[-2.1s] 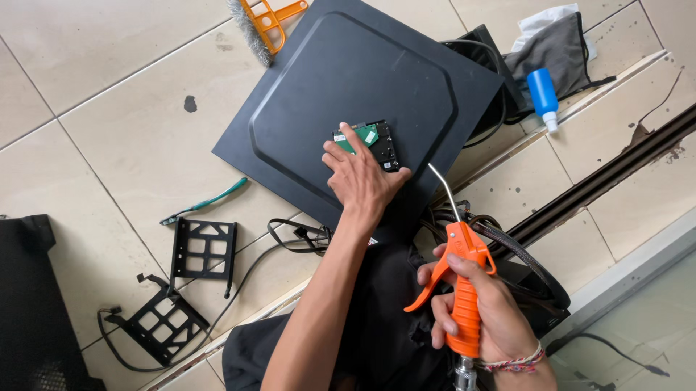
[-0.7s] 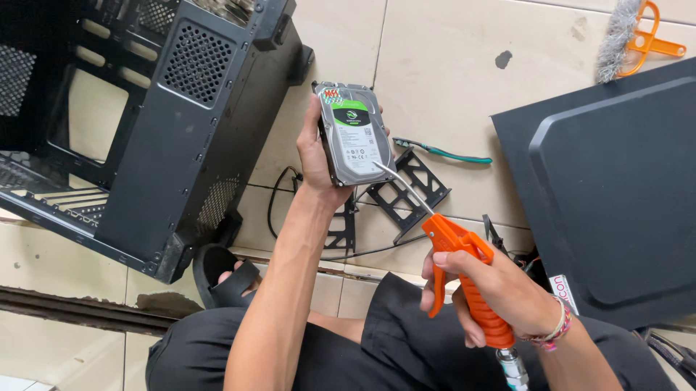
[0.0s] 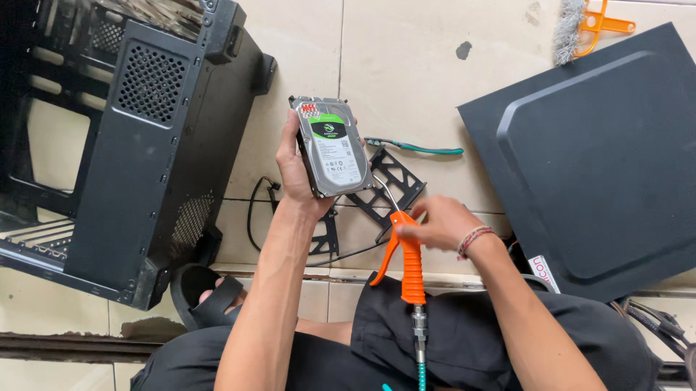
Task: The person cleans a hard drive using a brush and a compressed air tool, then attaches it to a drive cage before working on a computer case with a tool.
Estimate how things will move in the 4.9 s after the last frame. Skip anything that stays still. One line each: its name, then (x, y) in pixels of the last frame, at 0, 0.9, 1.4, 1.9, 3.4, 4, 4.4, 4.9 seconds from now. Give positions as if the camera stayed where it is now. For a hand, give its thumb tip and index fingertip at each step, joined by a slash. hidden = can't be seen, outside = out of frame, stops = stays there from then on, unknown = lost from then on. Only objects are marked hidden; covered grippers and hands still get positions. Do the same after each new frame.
hard drive with green label: (332, 147) (363, 162) (367, 169) (356, 163) (341, 163) (376, 181) (378, 184) (397, 190)
teal and black toothbrush: (414, 148) (398, 161) (407, 192) (433, 168) (448, 184) (444, 205) (442, 220) (465, 143)
left hand: (294, 116)/(341, 116) (326, 123)/(371, 114) (332, 130)/(368, 119) (316, 125)/(358, 110) (296, 134)/(338, 145) (366, 137)/(382, 152) (361, 135)/(374, 150) (412, 231)/(402, 129)
right hand: (402, 243)/(414, 231) (409, 171)/(414, 171) (410, 202)/(413, 197) (444, 184)/(446, 176) (458, 197)/(463, 191) (466, 213)/(458, 208) (465, 227)/(457, 222) (475, 162)/(484, 154)

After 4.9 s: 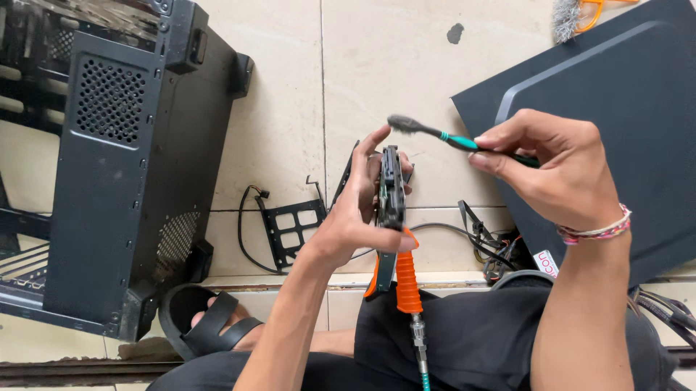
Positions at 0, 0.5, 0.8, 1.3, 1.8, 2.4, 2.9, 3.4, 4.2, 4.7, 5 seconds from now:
hard drive with green label: (390, 201) (392, 192) (383, 193) (382, 189) (357, 195) (352, 189) (368, 200) (363, 200) (362, 210) (365, 215) (373, 213)
teal and black toothbrush: (463, 142) (469, 154) (470, 135) (420, 148) (412, 146) (421, 179) (465, 162) (470, 135) (481, 167) (493, 161) (487, 147)
left hand: (409, 248)/(393, 131) (411, 244)/(400, 137) (422, 194)/(344, 136) (333, 141)/(357, 147) (302, 151)/(385, 131) (298, 149)/(372, 129) (321, 149)/(408, 138) (312, 154)/(417, 143) (312, 160)/(419, 152) (316, 164)/(426, 168) (323, 174)/(428, 165)
right hand: (475, 163)/(484, 154) (479, 172)/(479, 157) (471, 169)/(459, 154) (418, 157)/(408, 167) (419, 162)/(394, 160) (443, 190)/(432, 178) (491, 162)/(478, 155) (497, 138)/(485, 130) (499, 183)/(491, 172) (517, 172)/(513, 165) (511, 164)/(504, 153)

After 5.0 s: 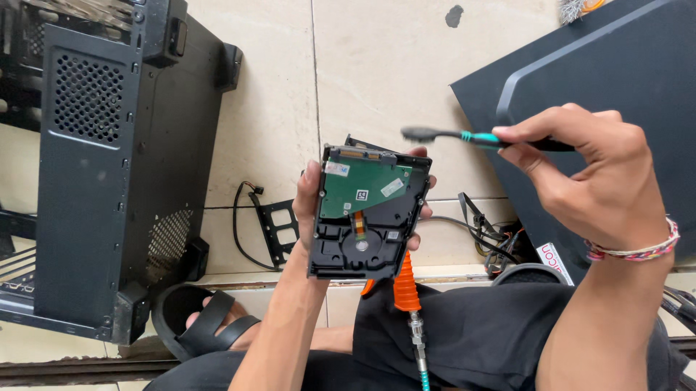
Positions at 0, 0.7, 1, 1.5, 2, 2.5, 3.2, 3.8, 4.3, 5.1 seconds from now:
hard drive with green label: (367, 213) (390, 215) (388, 223) (366, 216) (360, 187) (373, 183) (344, 169) (338, 168) (323, 166) (304, 162)
teal and black toothbrush: (486, 139) (470, 164) (467, 156) (492, 132) (444, 159) (443, 170) (476, 154) (432, 145) (438, 171) (483, 154)
left hand: (312, 173)/(424, 160) (373, 248)/(424, 164) (356, 233)/(426, 162) (302, 182)/(413, 144) (323, 162)/(346, 129) (351, 157)/(338, 142) (309, 143)/(316, 154) (296, 145)/(299, 172) (282, 149)/(300, 162) (259, 148)/(281, 152)
right hand: (513, 156)/(504, 145) (491, 170)/(487, 161) (490, 166)/(483, 157) (515, 145)/(512, 131) (467, 170)/(461, 160) (472, 176)/(458, 170) (504, 162)/(496, 155) (448, 166)/(442, 167) (451, 189)/(450, 193) (499, 176)/(492, 172)

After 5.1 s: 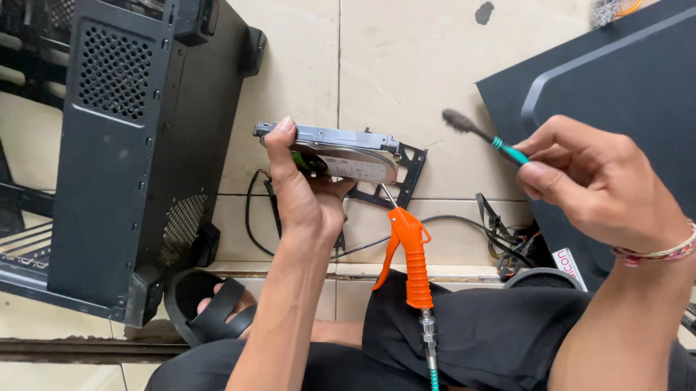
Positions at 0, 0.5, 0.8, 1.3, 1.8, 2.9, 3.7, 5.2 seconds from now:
hard drive with green label: (329, 152) (348, 157) (351, 161) (352, 161) (354, 163) (379, 177) (387, 168) (400, 173)
teal and black toothbrush: (512, 153) (465, 172) (469, 178) (451, 175) (480, 178) (500, 195) hidden (460, 161)
left hand: (287, 135)/(306, 141) (311, 136)/(306, 153) (311, 138)/(313, 158) (317, 137)/(316, 160) (317, 138)/(317, 160) (355, 139)/(339, 169) (356, 122)/(369, 140) (424, 166)/(353, 145)
right hand: (527, 177)/(520, 172) (482, 191)/(480, 187) (484, 197)/(488, 195) (470, 194)/(474, 193) (496, 196)/(499, 194) (515, 206)/(514, 221) (447, 196)/(448, 202) (478, 181)/(484, 184)

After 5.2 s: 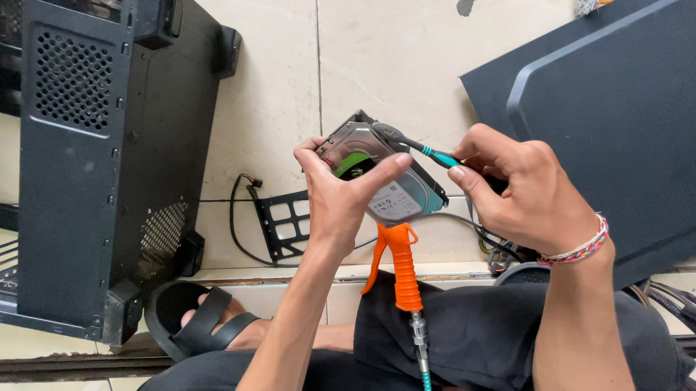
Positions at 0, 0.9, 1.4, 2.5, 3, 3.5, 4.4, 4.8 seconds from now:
hard drive with green label: (381, 174) (357, 182) (341, 179) (379, 205) (368, 201) (388, 193) (381, 178) (396, 183)
teal and black toothbrush: (443, 159) (411, 159) (460, 160) (432, 192) (453, 182) (453, 152) (496, 157) (483, 161)
left hand: (403, 167)/(332, 146) (393, 191)/(326, 146) (379, 187)/(308, 140) (417, 225)/(367, 144) (397, 215)/(331, 124) (412, 231)/(364, 122) (348, 202)/(373, 146) (371, 225)/(383, 149)
right hand: (461, 179)/(467, 182) (429, 178)/(434, 180) (479, 182)/(483, 184) (444, 201)/(453, 207) (467, 200)/(484, 209) (417, 184)/(425, 165) (506, 167)/(528, 211) (489, 169)/(537, 205)

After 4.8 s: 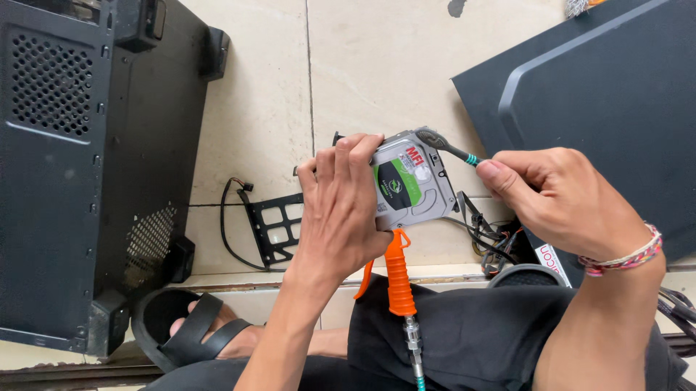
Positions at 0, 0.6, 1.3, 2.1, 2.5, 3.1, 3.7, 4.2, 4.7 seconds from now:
hard drive with green label: (389, 185) (377, 182) (394, 190) (390, 159) (340, 161) (319, 162) (314, 163) (317, 169) (336, 173)
teal and black toothbrush: (476, 162) (500, 182) (496, 149) (501, 122) (451, 165) (419, 176) (435, 134) (421, 162) (431, 169)
left hand: (364, 227)/(376, 150) (336, 198)/(385, 150) (369, 239)/(389, 159) (417, 223)/(356, 141) (297, 129)/(359, 159) (254, 153)/(352, 155) (258, 166)/(344, 149) (271, 171)/(359, 169) (289, 156)/(393, 174)
right hand: (483, 170)/(531, 206) (509, 184)/(556, 227) (504, 158)/(543, 203) (509, 133)/(537, 184) (457, 174)/(470, 210) (419, 185)/(407, 197) (445, 143)/(453, 159) (425, 165)/(440, 188) (432, 174)/(421, 185)

